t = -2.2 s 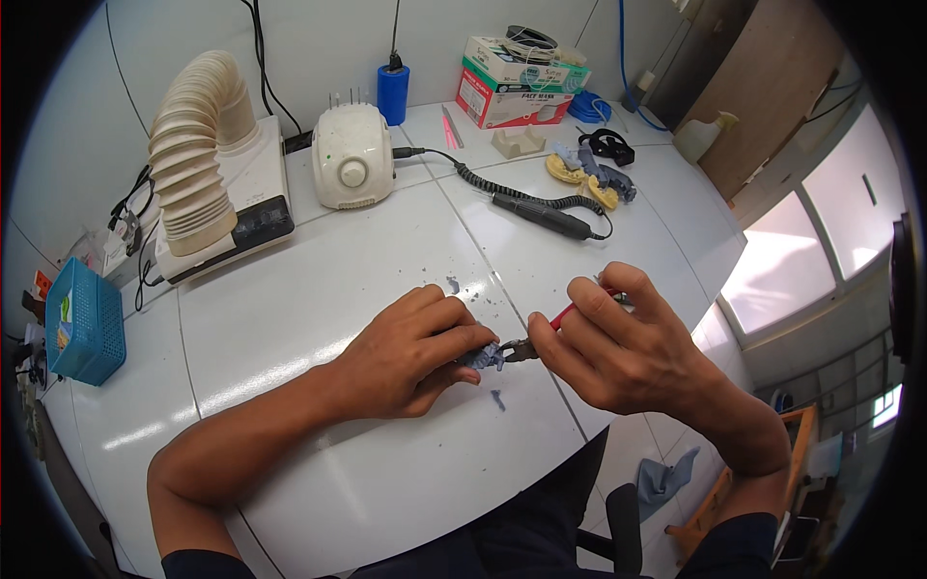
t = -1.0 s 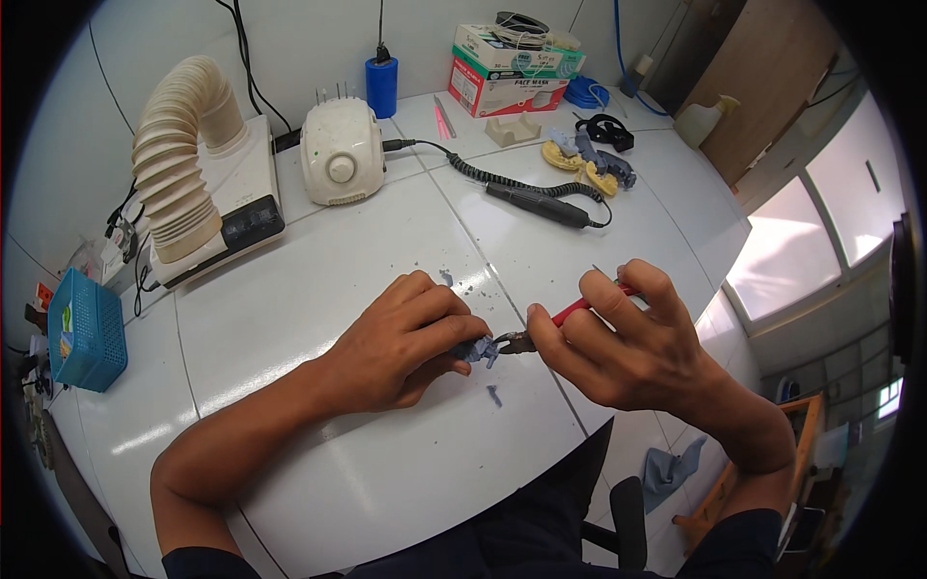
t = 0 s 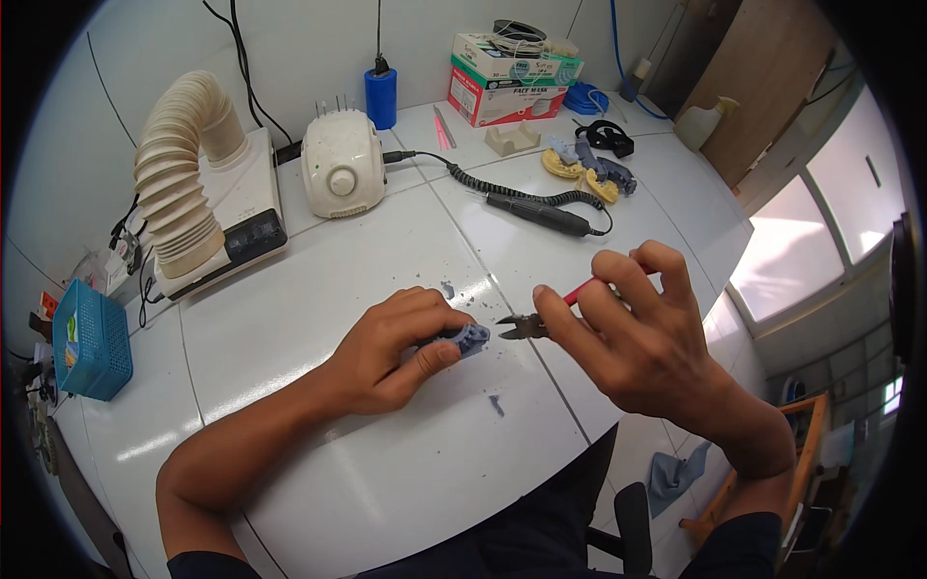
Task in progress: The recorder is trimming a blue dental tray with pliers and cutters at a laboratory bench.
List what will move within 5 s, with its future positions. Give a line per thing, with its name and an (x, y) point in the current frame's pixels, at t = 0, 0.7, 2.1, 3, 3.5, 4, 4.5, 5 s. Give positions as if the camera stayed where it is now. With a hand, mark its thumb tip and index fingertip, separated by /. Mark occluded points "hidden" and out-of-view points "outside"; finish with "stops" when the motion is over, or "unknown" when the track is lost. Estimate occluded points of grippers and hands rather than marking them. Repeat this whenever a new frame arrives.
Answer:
blue dental tray: (466, 339) (463, 328) (470, 339) (469, 332) (467, 329) (444, 300) (404, 257) (409, 271)
red-handled cutters: (558, 308) (542, 335) (510, 356) (520, 345) (522, 335) (552, 316) (535, 328) (547, 327)
left hand: (463, 358)/(470, 334) (452, 324)/(461, 333) (468, 352)/(466, 337) (472, 356)/(466, 322) (469, 352)/(465, 316) (454, 322)/(453, 286) (410, 272)/(416, 251) (403, 293)/(418, 268)
right hand: (560, 322)/(559, 302) (553, 352)/(548, 319) (544, 350)/(549, 337) (541, 332)/(556, 330) (536, 327)/(553, 323) (549, 337)/(548, 301) (521, 340)/(534, 312) (601, 308)/(611, 266)

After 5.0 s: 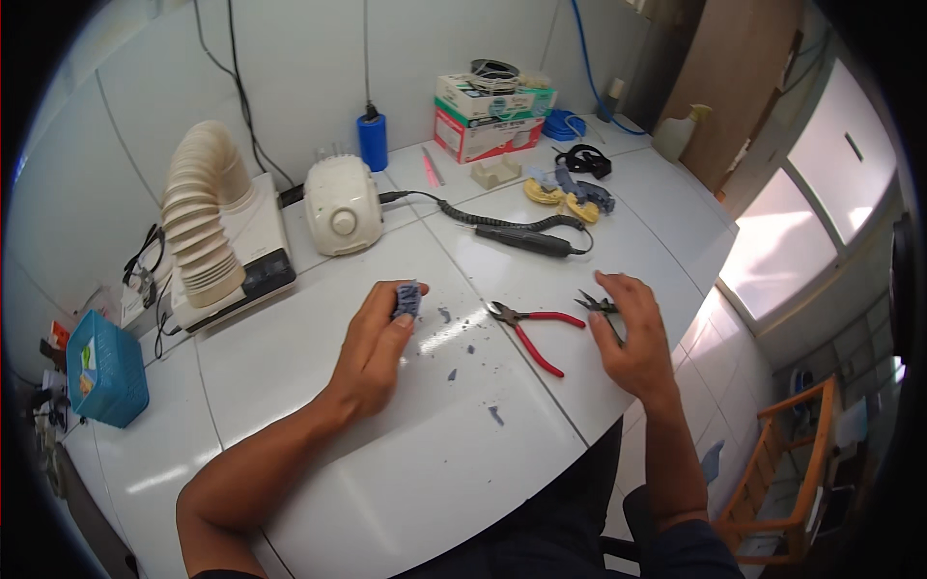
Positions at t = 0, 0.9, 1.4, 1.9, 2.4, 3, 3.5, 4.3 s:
blue dental tray: (407, 300) (431, 296) (434, 302) (427, 295) (421, 299) (390, 283) stops
green and black needle-nose pliers: (604, 308) (487, 322) (482, 325) (473, 319) (470, 326) (485, 327) (485, 333) (456, 303)
left hand: (402, 319)/(415, 297) (435, 314)/(423, 287) (440, 319)/(427, 291) (440, 314)/(418, 285) (436, 312)/(416, 295) (382, 286)/(404, 304) (376, 281)/(414, 288) (372, 280)/(394, 260)
right hand: (588, 321)/(594, 281) (489, 333)/(498, 336) (483, 335)/(493, 337) (471, 328)/(482, 327) (464, 340)/(479, 342) (479, 340)/(490, 347) (465, 350)/(495, 325) (482, 273)/(460, 327)

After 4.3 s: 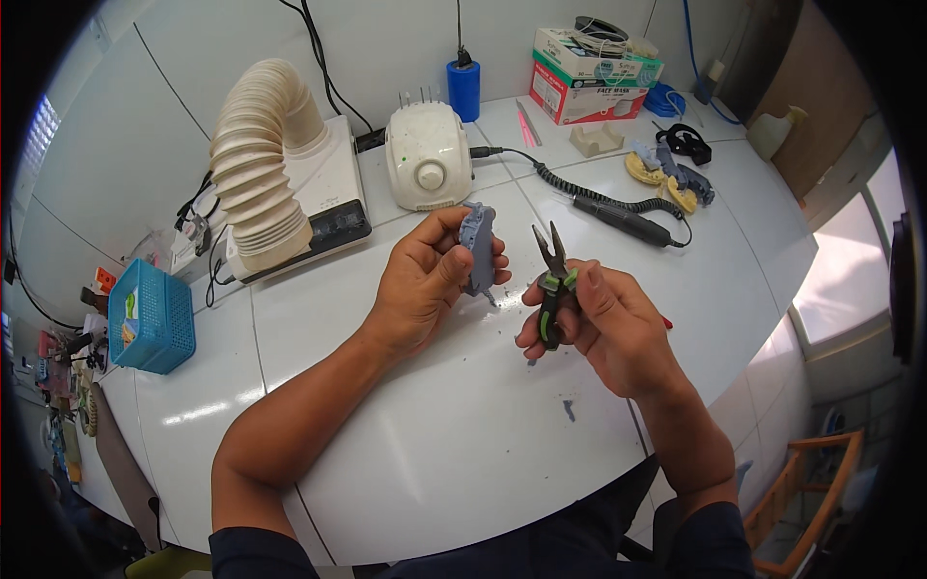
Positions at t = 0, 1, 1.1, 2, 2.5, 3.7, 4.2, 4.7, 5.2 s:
blue dental tray: (478, 249) (491, 253) (491, 250) (486, 265) (491, 271) (490, 285) (481, 254) (493, 252) (499, 262)
green and black needle-nose pliers: (555, 285) (592, 292) (592, 290) (578, 291) (580, 299) (573, 328) (585, 298) (587, 287) (589, 288)
left hand: (463, 247)/(486, 224) (506, 261)/(503, 212) (507, 259)/(494, 198) (510, 272)/(496, 248) (514, 279)/(495, 257) (520, 294)/(500, 269) (493, 258)/(477, 233) (497, 258)/(496, 226) (500, 271)/(503, 243)
right hand: (589, 257)/(551, 310) (569, 297)/(577, 270) (565, 300)/(574, 273) (559, 304)/(572, 265) (566, 317)/(576, 273) (563, 338)/(561, 316) (574, 315)/(575, 264) (599, 311)/(583, 251) (589, 308)/(583, 260)

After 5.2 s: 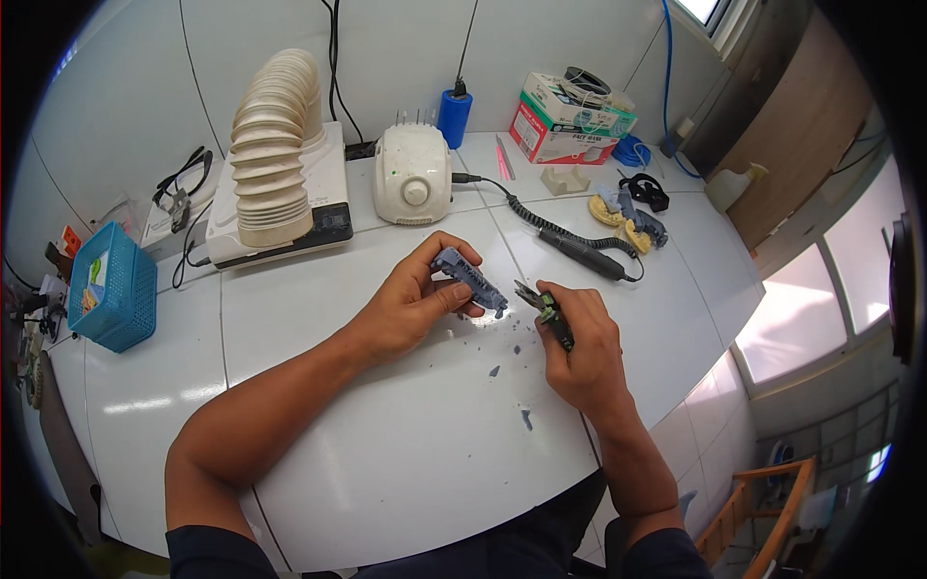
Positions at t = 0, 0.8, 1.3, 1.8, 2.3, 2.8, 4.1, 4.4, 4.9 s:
green and black needle-nose pliers: (549, 311) (547, 317) (536, 328) (534, 328) (532, 338) (523, 340) (528, 335) stops
left hand: (470, 287)/(474, 262) (464, 286)/(462, 261) (459, 278)/(453, 255) (462, 281)/(456, 259) (467, 278)/(465, 246) (461, 272)/(455, 250) (470, 287)/(482, 249) (471, 290)/(484, 257) (474, 291)/(478, 263)
right hand: (547, 330)/(545, 285) (542, 330)/(542, 296) (534, 342)/(535, 313) (533, 343)/(534, 315) (527, 347)/(533, 336) (519, 355)/(526, 356) (522, 353)/(529, 289) (525, 351)/(525, 286) (529, 350)/(525, 286)

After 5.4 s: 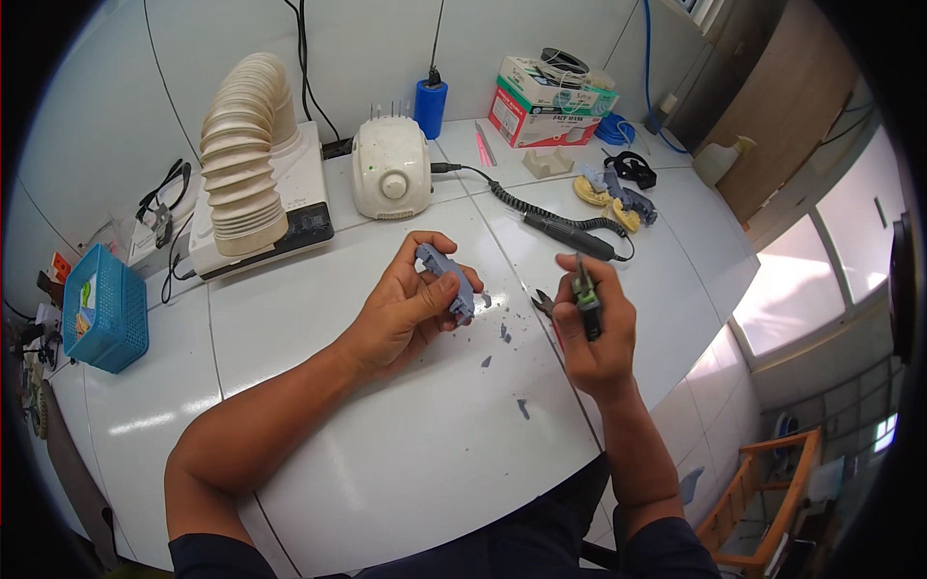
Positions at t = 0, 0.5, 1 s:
red-handled cutters: (549, 308) (549, 308) (562, 331)
green and black needle-nose pliers: (587, 298) (626, 309) (624, 308)
right hand: (546, 306)/(558, 268) (612, 313)/(624, 294) (556, 358)/(575, 307)

